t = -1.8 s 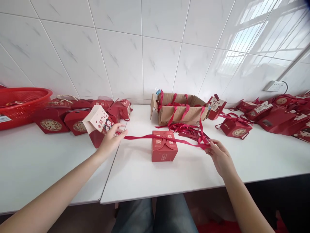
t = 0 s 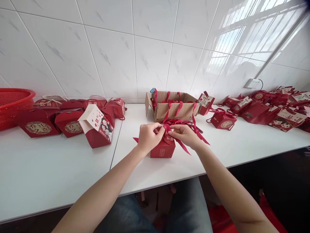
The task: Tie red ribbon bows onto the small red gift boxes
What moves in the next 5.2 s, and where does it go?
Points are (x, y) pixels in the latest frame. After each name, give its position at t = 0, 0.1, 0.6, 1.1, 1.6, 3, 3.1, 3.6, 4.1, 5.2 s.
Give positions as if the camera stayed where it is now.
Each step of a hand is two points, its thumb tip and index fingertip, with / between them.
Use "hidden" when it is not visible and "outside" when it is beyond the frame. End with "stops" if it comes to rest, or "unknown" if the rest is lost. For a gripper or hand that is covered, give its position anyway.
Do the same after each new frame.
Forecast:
small red gift box: (163, 146) (163, 146) (162, 145) (162, 144) (162, 146) (156, 137) (156, 135) (158, 135) (158, 136) (156, 137)
red satin ribbon: (167, 131) (166, 131) (161, 133) (162, 134) (163, 133) (157, 122) (157, 119) (159, 121) stops
left hand: (164, 127)/(163, 132) (163, 128)/(162, 132) (153, 127)/(154, 128) (159, 133)/(147, 138) (157, 134)/(144, 137) (157, 119)/(154, 121) (157, 118)/(154, 121) (160, 122)/(158, 119) (161, 122)/(159, 120) (157, 124)/(157, 126)
right hand: (169, 132)/(166, 132) (167, 133)/(164, 133) (165, 132)/(163, 132) (166, 135)/(162, 135) (167, 134)/(165, 137) (158, 121)/(158, 124) (158, 119)/(158, 117) (160, 120)/(158, 121) (159, 124)/(159, 123) (160, 123)/(157, 125)

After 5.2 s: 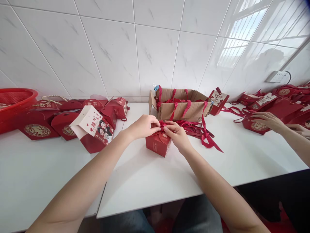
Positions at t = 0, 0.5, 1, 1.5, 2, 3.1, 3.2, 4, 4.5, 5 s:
right hand: (163, 127)/(160, 129) (167, 129)/(170, 130) (175, 129)/(176, 132) (164, 127)/(161, 127) (164, 127)/(163, 126) (166, 129)/(161, 127) (166, 128)/(161, 127) (165, 127)/(163, 124) (165, 124)/(167, 129) (165, 128)/(165, 127)

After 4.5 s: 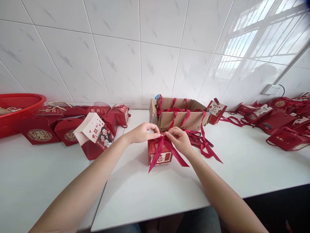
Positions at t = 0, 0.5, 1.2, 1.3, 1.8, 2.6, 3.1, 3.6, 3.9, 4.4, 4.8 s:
left hand: (162, 136)/(159, 138) (161, 136)/(162, 133) (157, 134)/(159, 131) (156, 133)/(159, 130) (155, 134)/(158, 131) (158, 139)/(163, 134) (163, 134)/(163, 135) (161, 132)/(162, 129) (161, 132)/(161, 129) (158, 137)/(163, 127) (159, 135)/(164, 124)
right hand: (165, 133)/(167, 138) (165, 136)/(165, 135) (173, 140)/(159, 137) (172, 139)/(160, 136) (174, 138)/(161, 139) (170, 135)/(170, 134) stops

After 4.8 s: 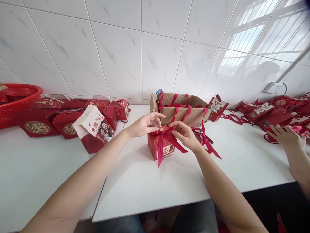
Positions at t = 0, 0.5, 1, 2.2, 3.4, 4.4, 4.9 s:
left hand: (160, 129)/(165, 118) (162, 129)/(167, 122) (163, 127)/(167, 121) (167, 138)/(170, 127) (167, 127)/(169, 122) (157, 136)/(156, 132) (152, 139)/(151, 132)
right hand: (173, 131)/(170, 128) (170, 133)/(168, 129) (173, 134)/(169, 129) (176, 134)/(172, 131) (175, 133)/(172, 129) (176, 142)/(167, 123) (169, 157)/(166, 122)

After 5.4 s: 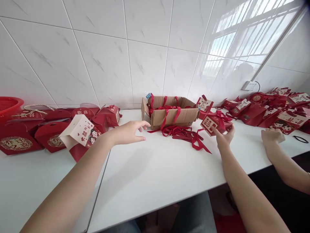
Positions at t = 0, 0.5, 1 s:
small red gift box: (214, 124) (219, 121) (219, 121)
left hand: (146, 138)/(150, 128) (157, 145)/(157, 134) (154, 143)/(154, 134)
right hand: (211, 126)/(228, 122) (210, 131)/(212, 128) (209, 134)/(207, 132)

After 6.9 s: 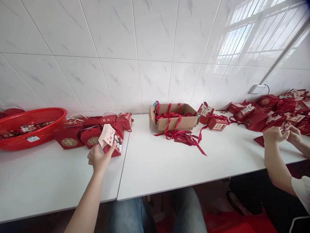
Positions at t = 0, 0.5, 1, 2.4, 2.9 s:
red and cream gift box with cartoon couple: (111, 140) (134, 137) (153, 143) (154, 147) (153, 148)
left hand: (115, 144)/(102, 144) (130, 139)/(129, 136) (147, 139)/(146, 137) (148, 139)/(146, 141) (148, 139)/(146, 141)
right hand: (278, 119)/(267, 123) (177, 140)/(175, 137) (164, 140)/(165, 129) (173, 139)/(173, 138) (171, 138)/(170, 137)

